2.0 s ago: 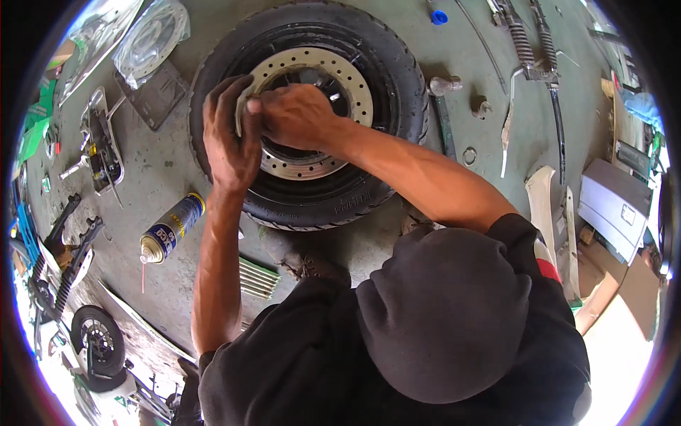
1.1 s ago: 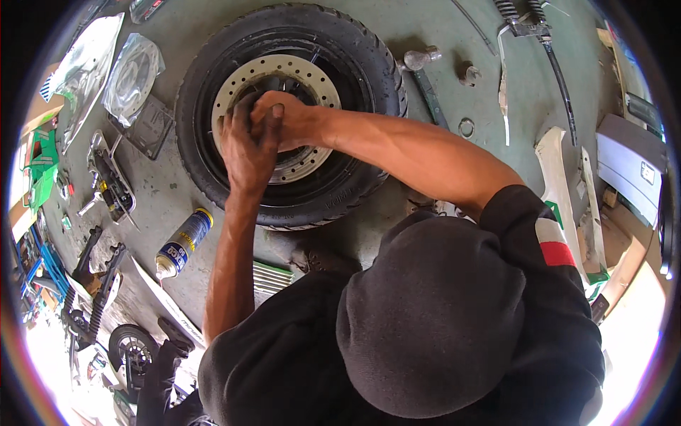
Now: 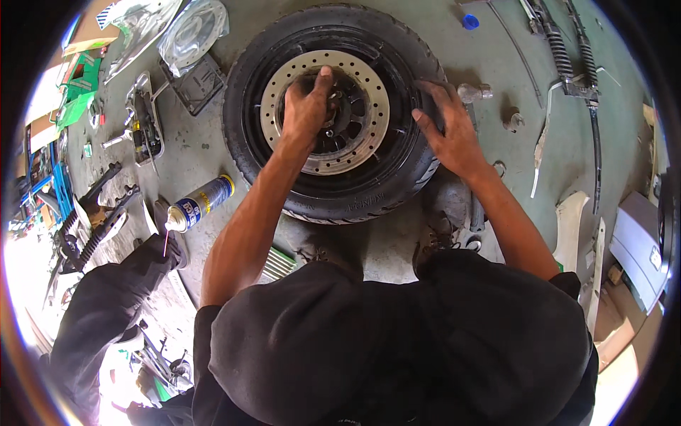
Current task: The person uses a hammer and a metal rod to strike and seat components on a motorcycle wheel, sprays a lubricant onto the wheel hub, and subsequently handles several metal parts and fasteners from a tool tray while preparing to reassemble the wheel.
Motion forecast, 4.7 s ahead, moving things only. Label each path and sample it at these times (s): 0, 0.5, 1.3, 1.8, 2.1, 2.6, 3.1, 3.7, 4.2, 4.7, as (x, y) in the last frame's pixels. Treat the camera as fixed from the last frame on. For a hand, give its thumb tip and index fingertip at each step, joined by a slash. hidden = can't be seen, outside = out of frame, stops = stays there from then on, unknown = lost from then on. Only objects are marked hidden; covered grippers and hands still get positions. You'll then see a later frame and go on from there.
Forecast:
ball-peen hammer: (473, 126) (473, 126) (473, 126) (473, 126) (473, 126) (473, 126) (496, 145) (495, 94) (469, 99) (469, 99)
silver hex key: (332, 94) (337, 97) (345, 103) (336, 102) (331, 102) (339, 118) stops
left hand: (330, 68)/(330, 72) (316, 75)/(336, 92) (316, 141)/(269, 133) (333, 148)/(284, 135) (318, 156)/(274, 141) (311, 157)/(264, 137) (311, 151)/(265, 131) (293, 163)/(253, 146) (252, 223)/(234, 228) (209, 199)/(171, 193)
right hand: (419, 111)/(424, 83) (415, 117)/(416, 90) (352, 102)/(346, 98) (347, 100)/(339, 101) (335, 108)/(334, 114) (415, 88)/(419, 88) (482, 174)/(490, 170) (501, 136)/(516, 126) (495, 104)/(506, 86) (299, 167)/(269, 81)

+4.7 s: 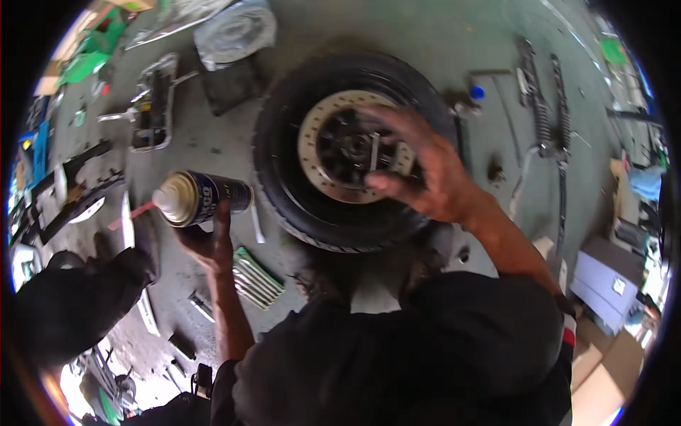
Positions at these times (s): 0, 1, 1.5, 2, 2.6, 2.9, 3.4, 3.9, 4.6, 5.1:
lubricant spray can with red straw: (205, 198) (431, 211) (428, 213) (438, 209) (519, 158) (528, 157) (513, 158) stops
silver hex key: (375, 152) (375, 152) (375, 152) (375, 152) (376, 151) (372, 159) (386, 152) (398, 147) (396, 125) (389, 131)
left hand: (231, 200)/(185, 181) (365, 193)/(349, 174) (363, 195)/(346, 176) (362, 189)/(353, 172) (365, 181)/(385, 145) (359, 179)/(370, 142) (230, 216)/(197, 189) (96, 400)/(92, 408) unknown
right hand: (377, 186)/(375, 106) (418, 185)/(427, 142) (418, 188)/(427, 145) (424, 187)/(442, 142) (507, 156)/(545, 144) (518, 156)/(548, 145) (380, 167)/(374, 147) (401, 146)/(396, 139) (387, 135)/(380, 132) (380, 137)/(378, 137)

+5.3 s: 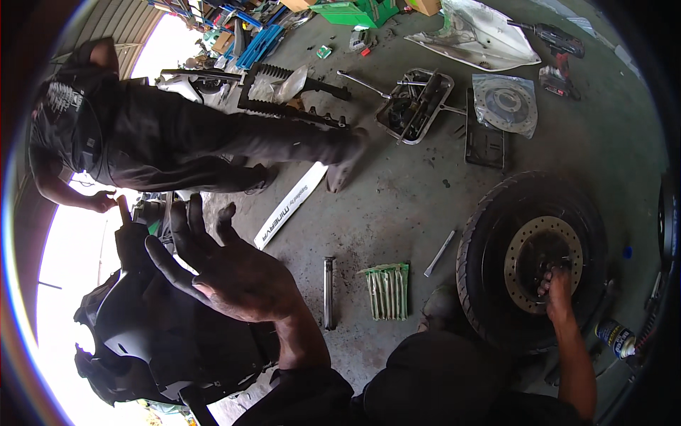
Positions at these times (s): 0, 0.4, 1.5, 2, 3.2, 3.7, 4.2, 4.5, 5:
silver hex key: (559, 266) (560, 266) hidden (560, 277) hidden hidden (574, 281) (580, 286) (585, 277)
left hand: (199, 287)/(150, 238) (224, 271)/(177, 217) (536, 289)/(578, 268) (542, 292)/(580, 266) (548, 293)/(579, 265) (557, 295)/(582, 260) (561, 297)/(583, 255) (570, 293)/(586, 254) (580, 283)/(586, 256)
right hand: (552, 266)/(550, 266) (554, 266)/(549, 269) (534, 300)/(579, 272) (544, 299)/(577, 268) (553, 300)/(574, 271) (567, 300)/(589, 262) (571, 304)/(585, 271) (581, 295)/(585, 275) (594, 282)/(594, 267)

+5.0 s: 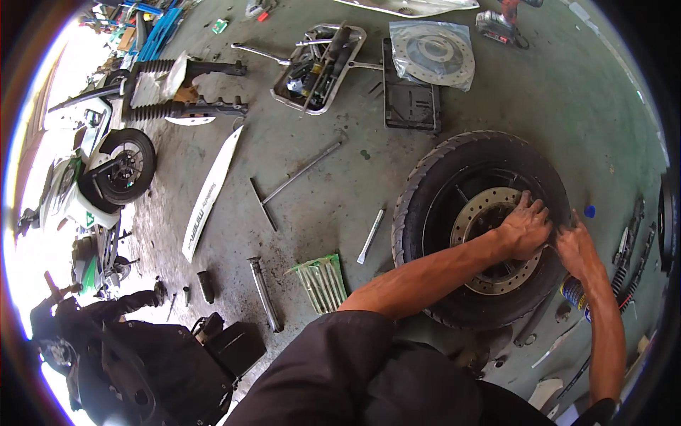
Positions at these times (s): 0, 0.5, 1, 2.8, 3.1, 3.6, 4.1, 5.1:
silver hex key: (547, 246) (537, 242) (537, 241) (536, 227) stops
long T-handle socket wrench: (301, 173) (301, 173) (301, 173) (289, 172) (323, 155) (409, 146) (518, 171) (586, 237)
left hand: (541, 251)/(545, 222) (520, 214)/(519, 191) (501, 199)/(497, 185) (284, 180)/(283, 175) (330, 150)/(329, 150) (392, 163)/(379, 163) (480, 200)/(465, 195) (593, 246)/(591, 230)
right hand: (556, 247)/(554, 230) (548, 250)/(547, 243) (534, 230)/(536, 240) (553, 266)/(562, 249) (526, 290)/(535, 275) (452, 248)/(463, 223) (441, 283)/(439, 251) unknown

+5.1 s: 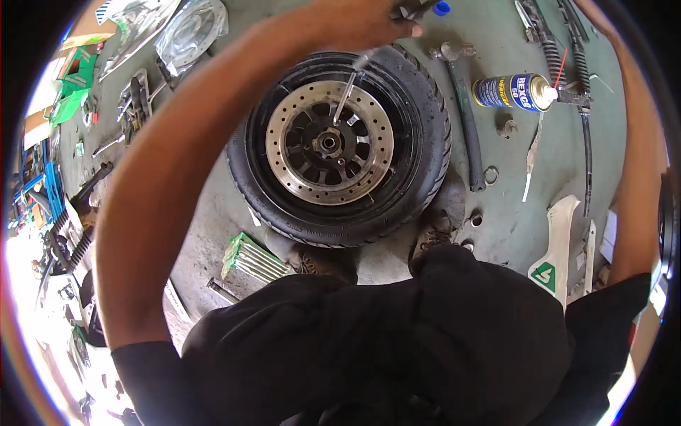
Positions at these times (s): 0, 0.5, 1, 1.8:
silver hex key: (345, 98) (345, 98) (346, 104) (375, 117)
long T-handle socket wrench: (402, 23) (388, 36) (389, 25) (405, 21)
motorcycle wheel with brake disc: (334, 145) (334, 145) (334, 145) (350, 144)
left hand: (415, 22)/(408, 13) (401, 15)/(386, 13) (396, 13)/(379, 14) (240, 121)/(235, 118)

